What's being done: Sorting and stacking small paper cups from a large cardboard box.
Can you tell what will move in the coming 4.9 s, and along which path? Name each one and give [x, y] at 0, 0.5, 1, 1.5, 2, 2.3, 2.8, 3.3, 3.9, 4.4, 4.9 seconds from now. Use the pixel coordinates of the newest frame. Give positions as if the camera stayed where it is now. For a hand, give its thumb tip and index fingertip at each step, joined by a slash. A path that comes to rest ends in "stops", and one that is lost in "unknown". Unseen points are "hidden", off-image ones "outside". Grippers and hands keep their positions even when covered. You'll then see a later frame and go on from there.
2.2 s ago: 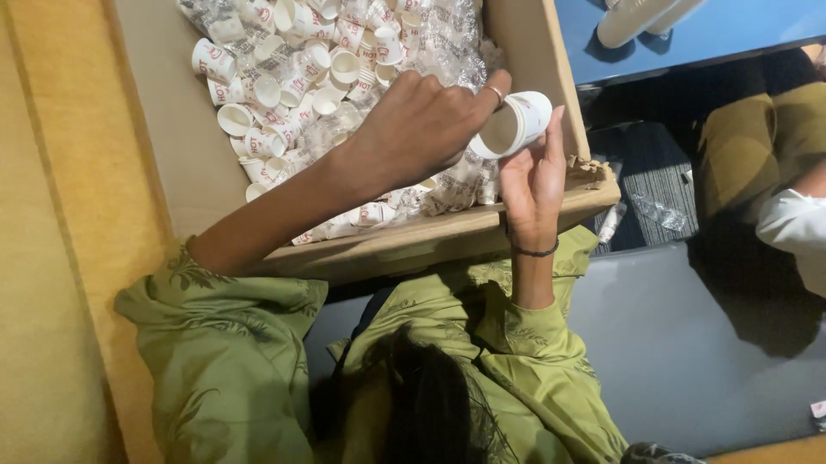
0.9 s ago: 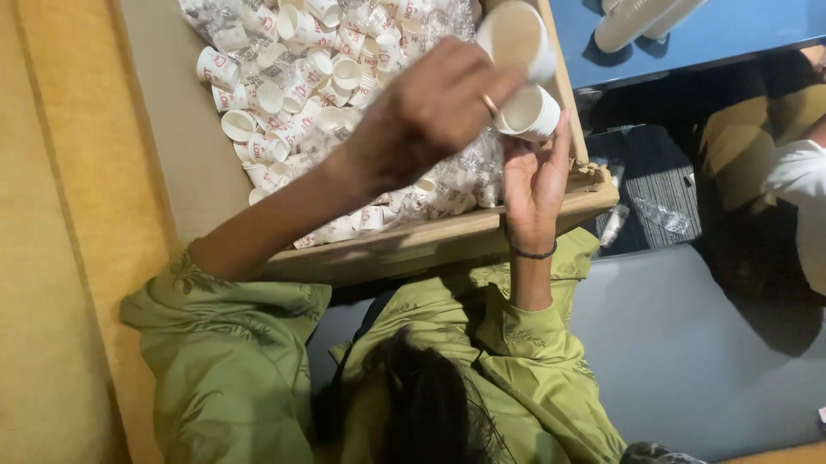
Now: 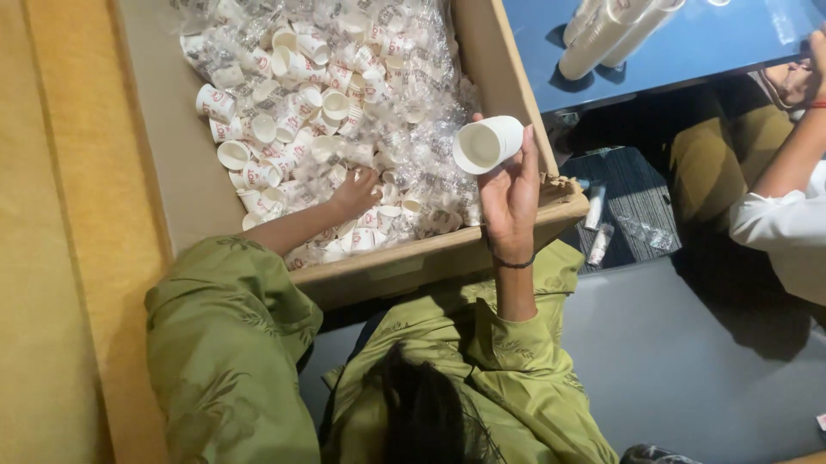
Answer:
tall stack of white paper cups: [489, 143] [483, 144] [480, 147] [492, 142] [479, 157] [482, 157] [489, 160] [492, 162] [491, 158] [480, 175] [327, 200]
white paper cup with red print: hidden hidden [427, 114] [464, 147] [460, 164] hidden hidden hidden hidden hidden hidden
white paper cup with red print: hidden hidden hidden hidden hidden hidden hidden hidden [435, 113] [475, 202] hidden
left hand: [367, 201]/[377, 190] [357, 179]/[359, 158] [432, 139]/[448, 62] [459, 174]/[481, 130] [470, 195]/[492, 125] [384, 150]/[384, 148] [370, 208]/[375, 203] [368, 197]/[372, 192] [424, 100]/[418, 94] [463, 169]/[480, 133] [278, 195]/[301, 160]
right hand: [536, 133]/[504, 118] [528, 131]/[497, 117] [520, 138]/[494, 126] [524, 136]/[500, 122] [511, 136]/[484, 130] [514, 135]/[477, 128] [520, 133]/[481, 130] [535, 136]/[498, 125] [538, 145]/[496, 130] [513, 141]/[473, 132] [353, 160]/[362, 153]

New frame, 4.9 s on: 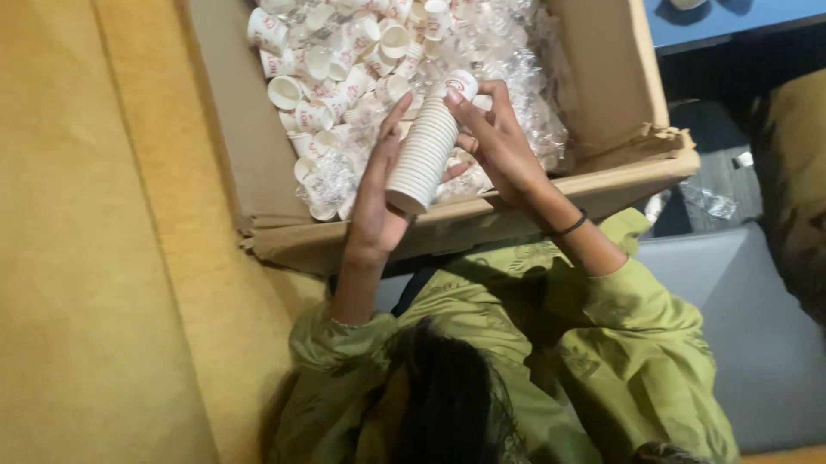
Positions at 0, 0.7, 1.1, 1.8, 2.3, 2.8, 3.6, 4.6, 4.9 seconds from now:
tall stack of white paper cups: [429, 144] [309, 161] [307, 170] [288, 152] [311, 169] [329, 175] [327, 145] [734, 271] [775, 260]
left hand: [388, 134]/[403, 96] [266, 139]/[271, 94] [264, 147]/[274, 111] [242, 148]/[231, 119] [261, 157]/[276, 117] [283, 142]/[299, 113] [295, 129]/[343, 108] [485, 159]/[483, 148] [573, 100]/[558, 83]
right hand: [462, 99]/[467, 91] [416, 135]/[417, 131] [401, 173]/[396, 153] [297, 203]/[304, 157] [392, 32]/outside [404, 40]/outside [360, 224]/[318, 208] [774, 253]/[740, 218] [813, 257]/[797, 231]

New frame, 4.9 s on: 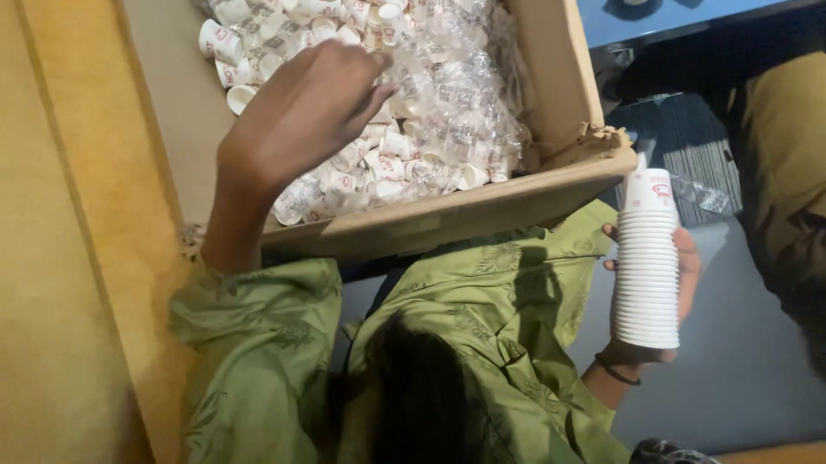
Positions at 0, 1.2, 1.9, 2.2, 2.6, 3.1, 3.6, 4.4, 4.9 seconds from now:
tall stack of white paper cups: [648, 258] [595, 280] [590, 284] [584, 288] [578, 291] [559, 327] [552, 309] [544, 294] [531, 258]
clear printed plastic sleeve: hidden hidden hidden [457, 95] [485, 77] [538, 166] [528, 151] [521, 153] [502, 189]
left hand: [388, 90]/[378, 73] [427, 33]/[435, 21] [430, 64]/[419, 70] [438, 61]/[436, 50] [480, 20]/[491, 12] [521, 200]/[562, 167] [519, 241]/[547, 227] [500, 251]/[531, 235] [487, 297]/[525, 279]
right hand: [679, 254]/[669, 227] [623, 268]/[609, 237] [619, 274]/[598, 241] [606, 267]/[586, 226] [604, 273]/[582, 241] [590, 301]/[565, 255] [585, 287]/[566, 243] [531, 327]/[561, 259] [520, 299]/[565, 269]

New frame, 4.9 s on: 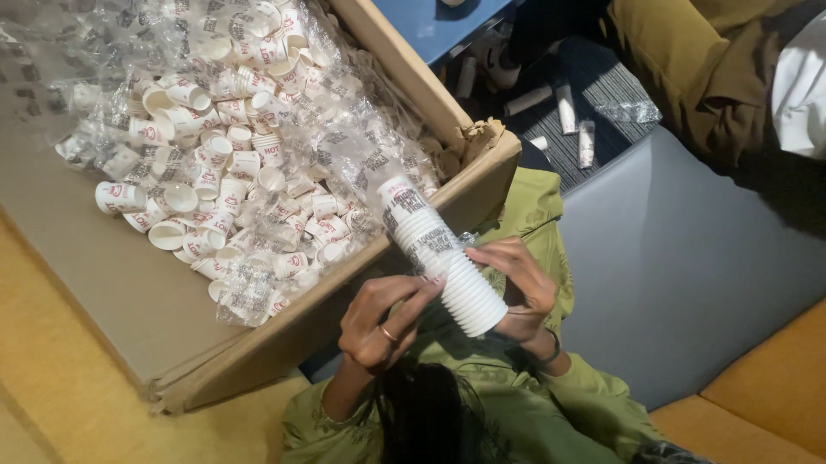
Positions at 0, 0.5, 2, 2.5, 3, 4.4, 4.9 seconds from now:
tall stack of white paper cups: [440, 255] [447, 208] [586, 5] outside hidden hidden hidden
clear printed plastic sleeve: [394, 206] [451, 216] [607, 0] outside hidden hidden hidden
left hand: [418, 308]/[433, 279] [485, 334]/[488, 323] [239, 257]/[236, 256] [270, 253]/[265, 257] [258, 258]/[266, 270] [270, 246]/[211, 230] [256, 248]/[214, 239]
right hand: [456, 292]/[476, 249] [497, 236]/[512, 235] [535, 37]/[575, 8] outside [308, 159]/[309, 151] [256, 250]/[236, 234] [289, 218]/[297, 217]

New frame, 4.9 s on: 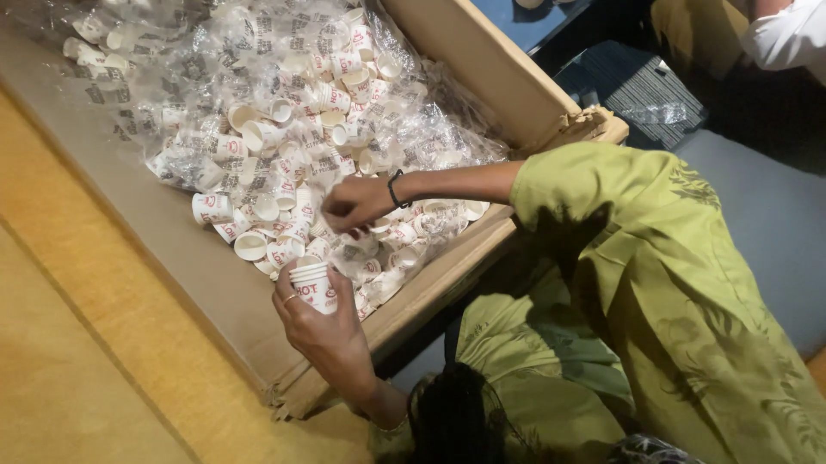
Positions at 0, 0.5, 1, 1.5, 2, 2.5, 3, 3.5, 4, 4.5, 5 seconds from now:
short stack of white paper cups: [314, 286] [325, 285] [330, 286] [328, 284] [337, 272] [340, 273] [338, 279] [290, 298] [251, 317] [266, 298] [282, 301]
left hand: [336, 268]/[293, 261] [346, 268]/[300, 262] [350, 267]/[305, 262] [349, 267]/[305, 260] [355, 260]/[292, 242] [357, 263]/[315, 240] [357, 267]/[315, 248] [302, 279]/[256, 274] [263, 298]/[211, 303] [277, 290]/[230, 286] [293, 287]/[252, 276]
right hand: [343, 235]/[349, 234] [426, 246]/[394, 237] [413, 259]/[389, 245] [398, 256]/[379, 242] [306, 235]/[303, 229] [357, 85]/[368, 89] [396, 118]/[402, 99] [351, 108]/[329, 94] [396, 143]/[399, 133] [310, 210]/[278, 209] [332, 197]/[308, 204]

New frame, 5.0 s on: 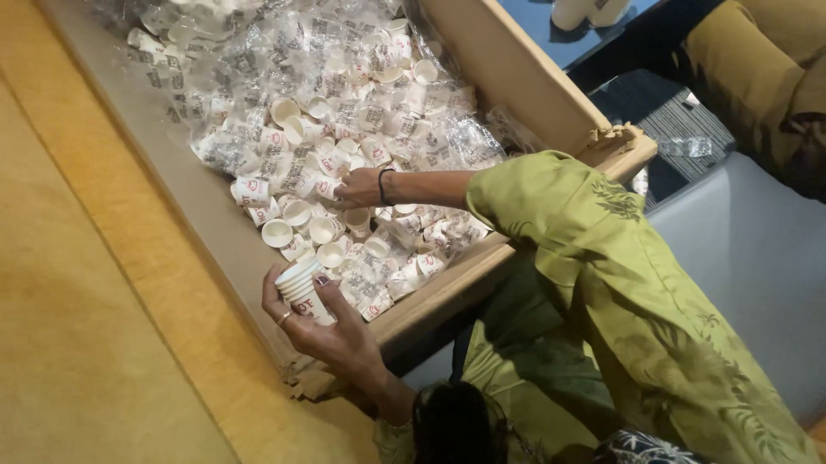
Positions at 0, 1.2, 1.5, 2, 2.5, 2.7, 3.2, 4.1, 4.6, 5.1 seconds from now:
short stack of white paper cups: [306, 293] [322, 279] [307, 292] [318, 287] [312, 289] [313, 284] [316, 283] [311, 287] [304, 284] [313, 290]
few nested white paper cups: hidden hidden hidden hidden hidden hidden hidden [308, 116] [280, 210] [307, 256]
white paper cup with red print: hidden hidden hidden hidden hidden hidden hidden [321, 161] [312, 162] [303, 164]
left hand: [318, 280]/[281, 266] [338, 265]/[273, 254] [322, 277]/[287, 261] [328, 274]/[296, 257] [318, 277]/[285, 264] [320, 273]/[288, 258] [325, 272]/[293, 254] [322, 275]/[282, 260] [324, 268]/[242, 270] [324, 275]/[256, 266]
right hand: [357, 197]/[333, 202] [330, 257]/[331, 257] [322, 220]/[329, 219] [391, 280]/[373, 276] [380, 207]/[369, 186] [383, 302]/[352, 288] [381, 311]/[363, 298] [301, 105]/[290, 130] [287, 204]/[292, 206] [317, 233]/[283, 223]

